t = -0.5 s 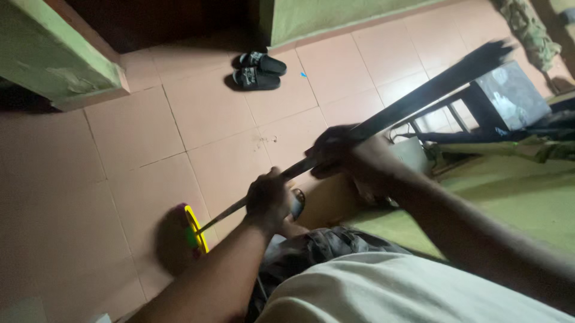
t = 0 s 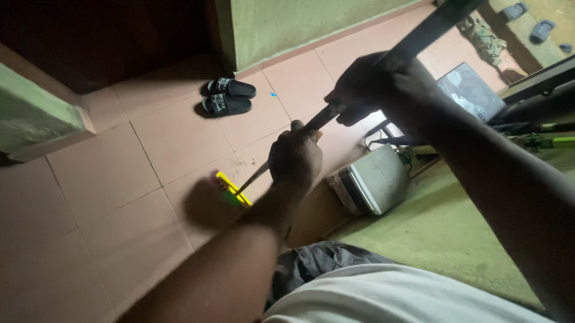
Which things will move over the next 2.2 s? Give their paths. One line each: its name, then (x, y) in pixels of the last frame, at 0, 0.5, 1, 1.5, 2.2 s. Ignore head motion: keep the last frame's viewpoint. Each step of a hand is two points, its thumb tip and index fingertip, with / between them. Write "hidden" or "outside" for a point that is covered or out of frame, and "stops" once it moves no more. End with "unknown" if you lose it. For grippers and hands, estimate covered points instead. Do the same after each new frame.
long-handled broom with yellow head: (319, 119) (297, 98) (313, 88) (293, 11) outside
left hand: (316, 131)/(307, 136) (296, 112)/(284, 118) (321, 102)/(311, 113) (302, 37)/(291, 41) outside
right hand: (343, 81)/(336, 89) (301, 65)/(301, 71) (313, 45)/(316, 59) outside outside

